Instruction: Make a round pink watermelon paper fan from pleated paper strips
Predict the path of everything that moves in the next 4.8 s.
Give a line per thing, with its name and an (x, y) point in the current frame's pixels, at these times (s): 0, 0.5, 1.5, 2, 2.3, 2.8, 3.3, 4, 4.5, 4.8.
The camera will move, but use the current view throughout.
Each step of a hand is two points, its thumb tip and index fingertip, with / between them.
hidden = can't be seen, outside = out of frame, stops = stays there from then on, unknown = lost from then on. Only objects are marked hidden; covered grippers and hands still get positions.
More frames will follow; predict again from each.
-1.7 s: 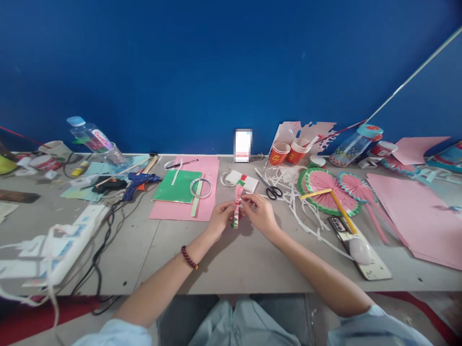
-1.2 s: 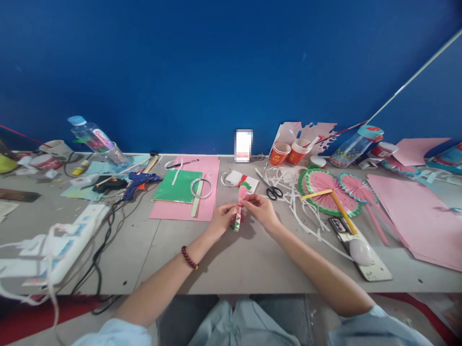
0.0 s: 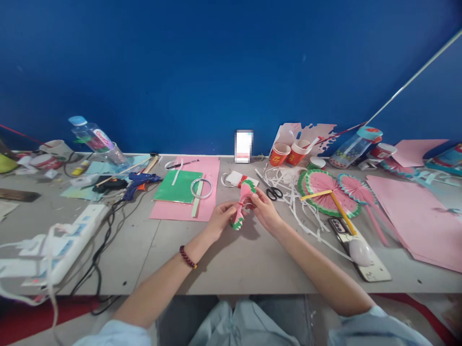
pink pleated paper fan with green rim: (242, 204) (243, 207) (236, 200) (231, 196) (231, 195) (231, 195) (231, 196) (232, 198) stops
left hand: (241, 205)/(244, 207) (242, 207)/(244, 209) (236, 201)/(236, 201) (229, 196)/(228, 195) (229, 196)/(227, 194) (228, 197)/(227, 196) (229, 196)/(227, 197) stops
right hand: (252, 195)/(248, 188) (255, 197)/(247, 188) (255, 194)/(251, 193) (249, 200)/(245, 200) (245, 202)/(245, 198) (245, 200)/(246, 198) (250, 198)/(246, 197) (252, 197)/(246, 196) (251, 197)/(247, 198) (252, 196)/(249, 191)

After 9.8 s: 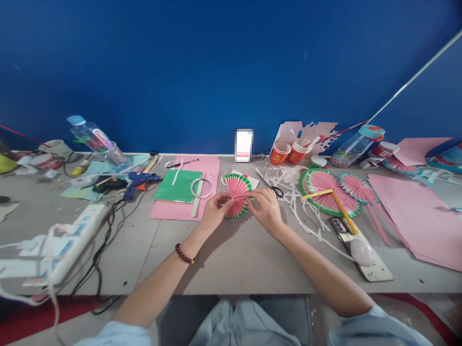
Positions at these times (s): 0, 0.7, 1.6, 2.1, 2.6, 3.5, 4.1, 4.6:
left hand: (235, 200)/(232, 198) (238, 203)/(235, 201) (238, 205)/(237, 203) (240, 206)/(238, 204) (240, 206)/(238, 206) (236, 201)/(233, 199) (238, 202)/(240, 202) (237, 202)/(238, 202)
right hand: (250, 199)/(247, 198) (249, 201)/(246, 203) (248, 204)/(243, 205) (247, 205)/(243, 207) (245, 206)/(241, 206) (249, 200)/(246, 200) stops

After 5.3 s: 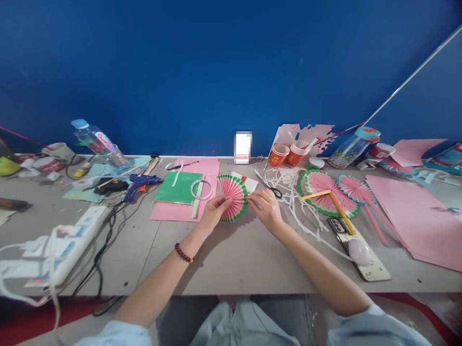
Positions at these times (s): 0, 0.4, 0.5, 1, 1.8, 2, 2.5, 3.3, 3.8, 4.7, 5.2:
pink pleated paper fan with green rim: (232, 198) (233, 197) (233, 197) (242, 218) (241, 227) (240, 229) (238, 224) (238, 200) stops
left hand: (233, 200)/(235, 201) (231, 198)/(232, 199) (230, 198)/(232, 198) (242, 212)/(245, 207) (238, 209)/(230, 200) (239, 209)/(229, 205) (236, 205)/(233, 198) (229, 198)/(221, 188) (231, 202)/(225, 187) (234, 207)/(238, 208) (231, 203)/(234, 204)
right hand: (250, 200)/(246, 200) (253, 200)/(248, 198) (254, 199)/(249, 193) (251, 195)/(249, 192) (243, 203)/(248, 201) (243, 202)/(242, 202) (241, 206)/(238, 195) (252, 197)/(253, 189) (243, 203)/(242, 202) stops

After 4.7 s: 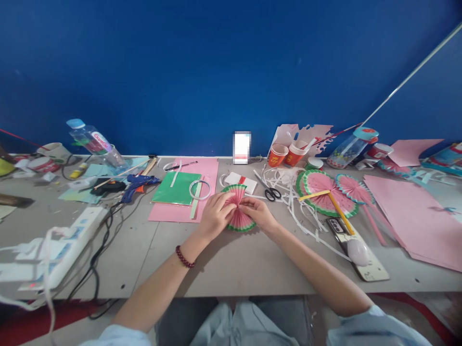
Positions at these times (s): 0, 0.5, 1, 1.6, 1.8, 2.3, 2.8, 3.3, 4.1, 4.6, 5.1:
pink pleated paper fan with green rim: (238, 207) (235, 204) (235, 206) (235, 212) (236, 214) (235, 216) (236, 216) (236, 217) (235, 206) (235, 200) (236, 202)
left hand: (233, 208)/(237, 209) (229, 204)/(233, 204) (228, 204)/(233, 206) (231, 210)/(234, 212) (230, 213)/(234, 216) (229, 213)/(232, 215) (230, 213)/(232, 216) (230, 215)/(233, 217) (225, 197)/(216, 184) (232, 203)/(235, 196) (233, 205)/(235, 197)
right hand: (240, 207)/(239, 204) (241, 205)/(239, 202) (241, 208)/(238, 209) (244, 215)/(240, 216) (245, 214)/(240, 215) (245, 212)/(238, 215) (244, 212)/(239, 215) (245, 215)/(240, 216) (246, 206)/(241, 206) stops

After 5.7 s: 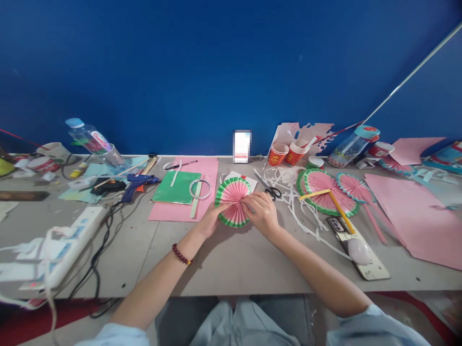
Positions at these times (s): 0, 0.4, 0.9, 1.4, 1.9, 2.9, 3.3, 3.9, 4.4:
pink pleated paper fan with green rim: (235, 202) (235, 203) (236, 203) (236, 203) (235, 204) (233, 204) (235, 205) (236, 207) (234, 215)
left hand: (232, 203)/(236, 197) (233, 204)/(236, 198) (232, 205)/(235, 200) (236, 206)/(236, 201) (235, 206)/(234, 200) (232, 204)/(229, 198) (232, 202)/(223, 188) (236, 209)/(239, 207) (232, 213)/(236, 214)
right hand: (246, 202)/(241, 204) (246, 202)/(244, 203) (247, 203)/(243, 205) (248, 204)/(244, 206) (245, 203)/(243, 204) (244, 206)/(241, 202) (245, 203)/(243, 205) (243, 205)/(241, 208) (239, 212)/(240, 215)

